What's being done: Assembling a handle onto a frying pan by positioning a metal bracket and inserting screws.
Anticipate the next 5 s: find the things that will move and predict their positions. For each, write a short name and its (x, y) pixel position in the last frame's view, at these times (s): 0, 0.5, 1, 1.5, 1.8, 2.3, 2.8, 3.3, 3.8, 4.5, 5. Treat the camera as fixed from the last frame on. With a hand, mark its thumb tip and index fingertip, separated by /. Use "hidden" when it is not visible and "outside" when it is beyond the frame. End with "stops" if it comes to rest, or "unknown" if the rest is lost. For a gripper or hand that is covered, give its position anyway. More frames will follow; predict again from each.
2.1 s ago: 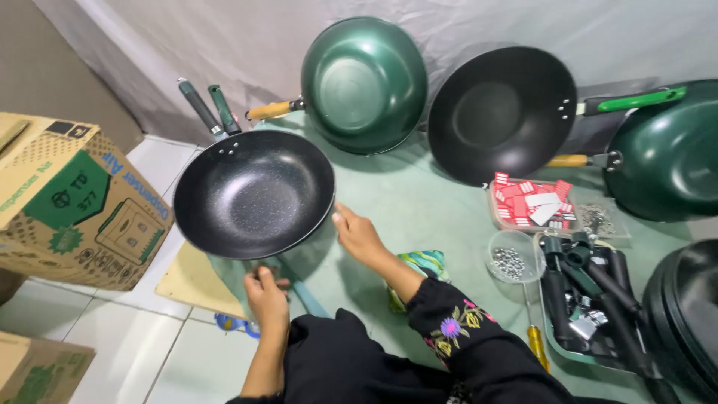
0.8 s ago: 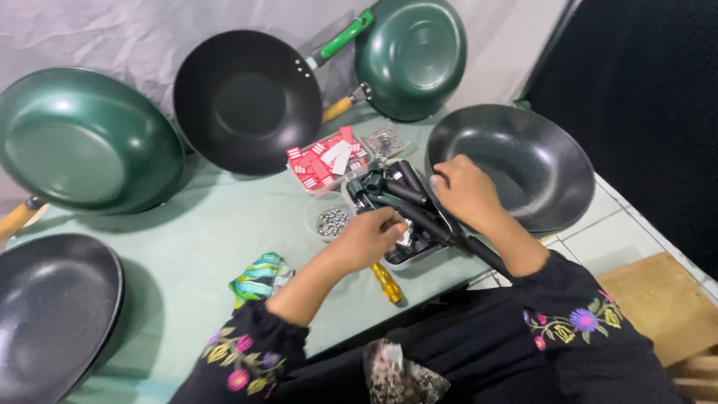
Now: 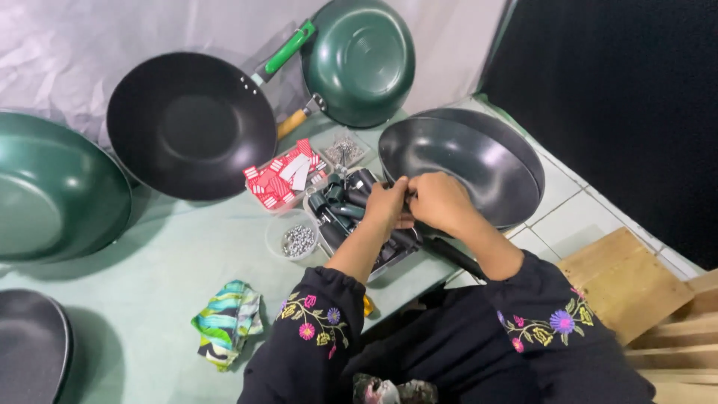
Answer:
green frying pan without handle: (460, 171) (477, 165) (498, 125) (394, 128) (315, 163) (291, 203) (303, 222) (309, 231) (308, 231) (313, 235) (313, 235)
left hand: (404, 179)/(387, 186) (440, 195)/(424, 193) (450, 208)/(422, 168) (376, 246)/(348, 173) (311, 261)/(301, 204) (297, 282)/(288, 226) (282, 276)/(313, 236) (287, 282)/(333, 247) (280, 284)/(336, 250) (413, 314)/(418, 276) (426, 319)/(430, 282)
right hand: (416, 198)/(410, 201) (404, 156)/(416, 174) (430, 153)/(441, 159) (366, 207)/(372, 192) (316, 238)/(325, 207) (308, 255)/(309, 238) (330, 269)/(329, 256) (338, 289)/(340, 287) (355, 300)/(359, 296) (439, 248)/(433, 249) (445, 245)/(442, 244)

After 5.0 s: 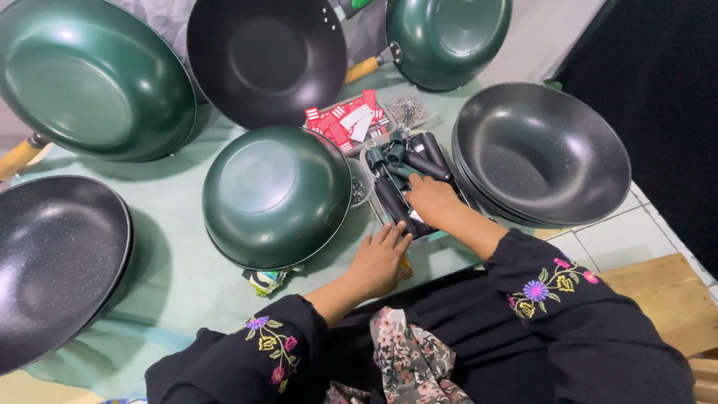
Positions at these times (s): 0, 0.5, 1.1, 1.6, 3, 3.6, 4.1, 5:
metal handle bracket: hidden hidden (372, 183) (299, 191) (273, 195) (275, 208) (285, 214) (278, 200)
left hand: (407, 272)/(408, 236) (402, 269)/(404, 237) (366, 230)/(357, 208) (292, 210)/(289, 191) (277, 209)/(283, 201) (278, 211)/(282, 202) (284, 223)/(289, 210) (274, 206)/(280, 196)
right hand: (420, 199)/(416, 199) (416, 203)/(415, 204) (382, 185)/(380, 180) (307, 190)/(301, 182) (273, 217)/(261, 180) (292, 223)/(278, 195) (279, 227)/(265, 193) (286, 201)/(280, 180)

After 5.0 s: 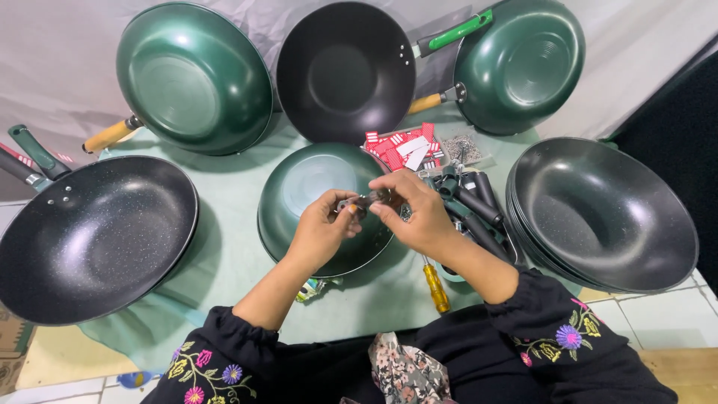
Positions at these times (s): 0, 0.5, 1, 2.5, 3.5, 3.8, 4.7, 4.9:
metal handle bracket: (359, 202) (354, 200) (347, 192) (372, 210) (363, 211) (358, 207) (353, 203) (350, 197)
left hand: (352, 207)/(357, 200) (341, 197)/(339, 186) (343, 199)/(327, 167) (362, 224)/(364, 208) (354, 217)/(359, 202) (350, 209)/(354, 196) (348, 202)/(347, 182) (342, 198)/(342, 176)
right hand: (371, 203)/(370, 184) (374, 222)/(366, 226) (357, 222)/(370, 215) (367, 214)/(367, 196) (358, 224)/(361, 207) (357, 223)/(360, 206) (361, 221)/(361, 205) (360, 221)/(367, 213)

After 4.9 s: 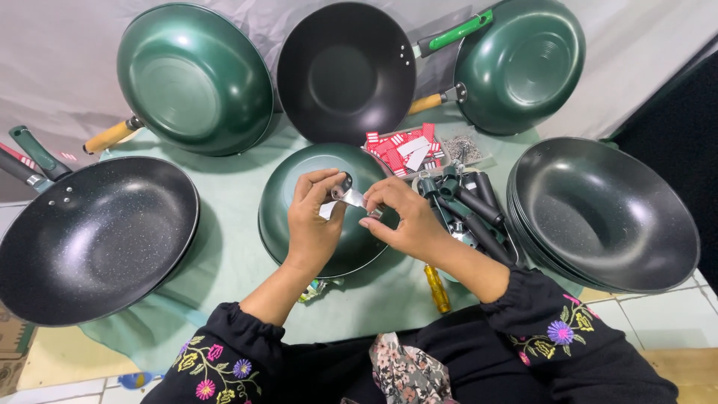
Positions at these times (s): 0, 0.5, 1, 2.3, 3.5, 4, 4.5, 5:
metal handle bracket: (352, 195) (357, 199) (360, 198) (368, 202) (364, 220) (365, 229) (393, 173) (409, 171)
left hand: (344, 196)/(345, 174) (346, 200)/(348, 181) (359, 201)/(354, 180) (354, 214)/(367, 191) (355, 221)/(359, 220) (358, 222)/(362, 222) (372, 244)/(377, 258) (376, 272)/(367, 277)
right hand: (362, 220)/(369, 211) (368, 210)/(367, 206) (375, 205)/(371, 201) (379, 200)/(373, 202) (373, 217)/(356, 194) (375, 215)/(359, 204) (403, 185)/(399, 185) (415, 177)/(405, 182)

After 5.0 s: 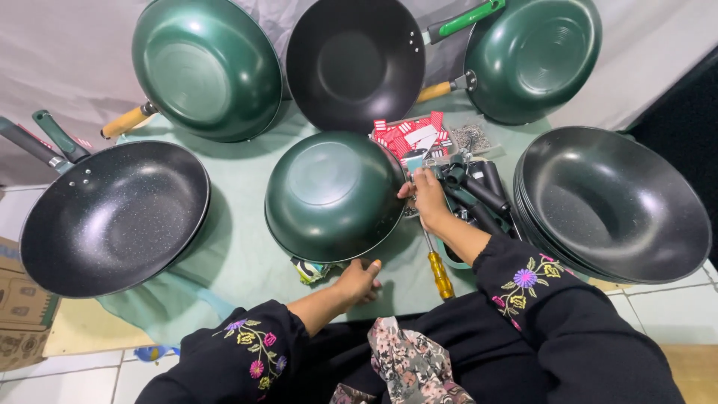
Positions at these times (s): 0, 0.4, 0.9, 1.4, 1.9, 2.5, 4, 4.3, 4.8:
green frying pan without handle: (335, 196) (315, 195) (304, 182) (303, 188) stops
metal handle bracket: (414, 163) (392, 168) (389, 159) (385, 171) (364, 177) (338, 211) (335, 228) stops
left hand: (378, 264)/(369, 269) (352, 246)/(351, 245) (320, 213)/(329, 218) (319, 220)/(334, 226) (314, 217)/(339, 222) (318, 215)/(336, 227) (329, 226)/(335, 236) (326, 226)/(334, 234) (324, 222)/(329, 236)
right hand: (420, 169)/(410, 174) (402, 174)/(390, 180) (401, 167)/(385, 175) (391, 172)/(387, 169) (374, 183)/(374, 177) (343, 227)/(338, 218) (343, 266)/(344, 243) (342, 267)/(341, 244) (337, 260)/(341, 248)

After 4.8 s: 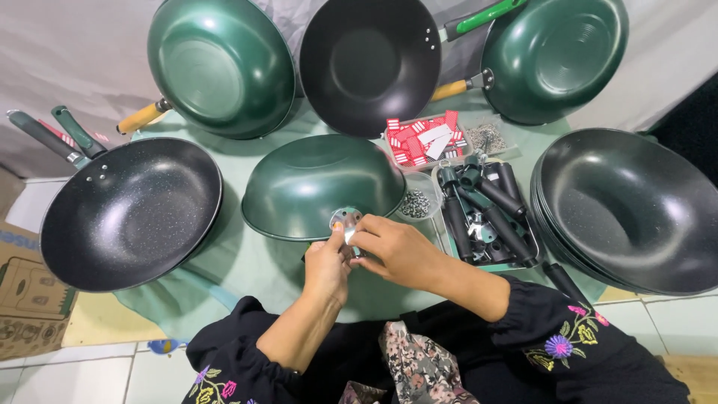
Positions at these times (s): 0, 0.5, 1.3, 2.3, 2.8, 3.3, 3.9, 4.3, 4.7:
metal handle bracket: (348, 226) (346, 223) (349, 221) (389, 174) (343, 216) (345, 219) (355, 202) (367, 185) (345, 213)
left hand: (340, 219)/(344, 233) (338, 214)/(338, 231) (322, 218)/(335, 233) (319, 222)/(342, 228) (319, 218)/(339, 229) (335, 217)/(341, 230) (320, 217)/(330, 230) (317, 216)/(328, 229) (325, 215)/(335, 230)
right hand: (354, 258)/(358, 246) (352, 253)/(353, 245) (354, 252)/(352, 242) (417, 165)/(400, 166) (356, 242)/(351, 228) (348, 253)/(348, 239) (364, 224)/(360, 214) (377, 199)/(375, 192) (351, 241)/(350, 229)

